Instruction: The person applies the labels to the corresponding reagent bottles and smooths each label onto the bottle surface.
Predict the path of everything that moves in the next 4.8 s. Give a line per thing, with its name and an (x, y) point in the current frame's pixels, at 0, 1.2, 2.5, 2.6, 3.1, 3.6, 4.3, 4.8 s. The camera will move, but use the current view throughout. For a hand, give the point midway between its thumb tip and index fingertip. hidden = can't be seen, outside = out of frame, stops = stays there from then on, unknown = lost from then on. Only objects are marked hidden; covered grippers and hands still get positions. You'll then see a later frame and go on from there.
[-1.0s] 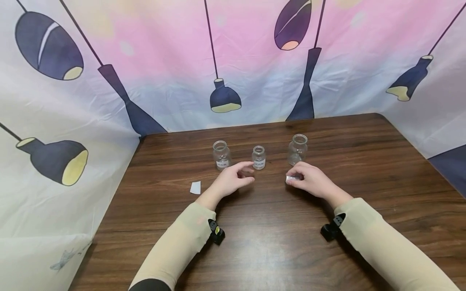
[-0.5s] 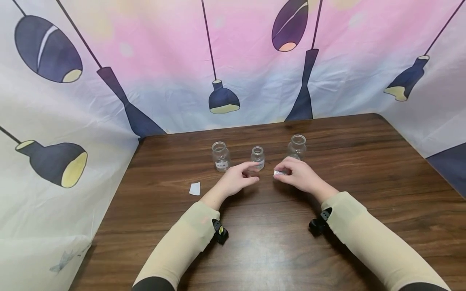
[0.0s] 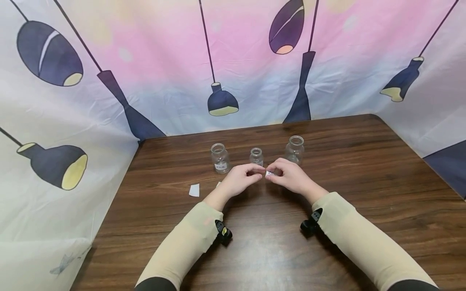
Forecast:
white label backing paper: (269, 175) hidden hidden hidden (262, 174) (259, 173) (252, 175) (242, 174)
left hand: (258, 173) (257, 174) (257, 175) (256, 175) (252, 177) (246, 176) (239, 180) (228, 179)
right hand: (261, 175) (258, 174) (259, 175) (260, 175) (263, 174) (269, 172) (275, 171) (281, 169)

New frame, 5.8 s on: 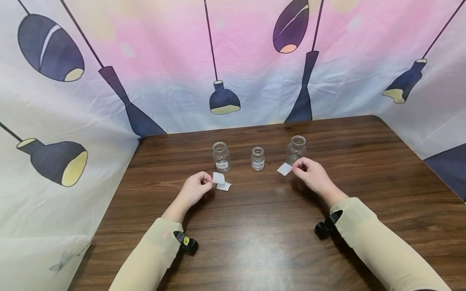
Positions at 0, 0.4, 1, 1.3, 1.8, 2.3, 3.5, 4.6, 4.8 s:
white label backing paper: (218, 178) (211, 179) (208, 181) (209, 187) stops
left hand: (205, 184) (198, 186) (196, 189) (197, 187) (203, 181) (212, 178) (245, 176) (265, 177) (265, 176)
right hand: (289, 169) (291, 168) (294, 169) (295, 168) (296, 168) (296, 168) (288, 168) (278, 171) (276, 173)

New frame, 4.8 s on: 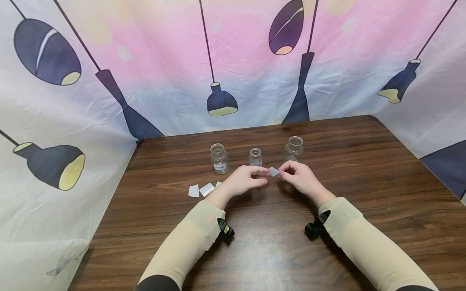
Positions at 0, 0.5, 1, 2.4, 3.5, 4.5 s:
white printed adhesive label: (274, 171) (275, 171) (274, 172) (276, 172) (288, 170) (294, 164)
left hand: (263, 176) (268, 171) (269, 171) (269, 172) (278, 171) (284, 163)
right hand: (274, 173) (272, 174) (271, 173) (278, 170) (288, 168) (295, 163)

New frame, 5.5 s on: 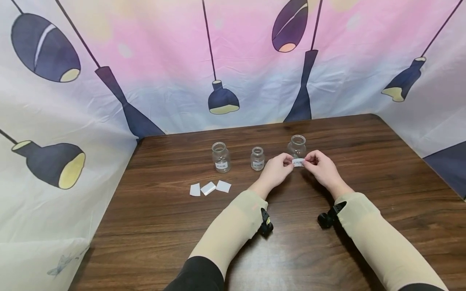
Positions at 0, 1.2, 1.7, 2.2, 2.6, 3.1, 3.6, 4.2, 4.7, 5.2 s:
left hand: (289, 162) (288, 162) (287, 161) (284, 157) (284, 155) stops
right hand: (300, 161) (299, 161) (299, 161) (300, 157) (300, 153) (295, 150) (295, 150) (296, 151) stops

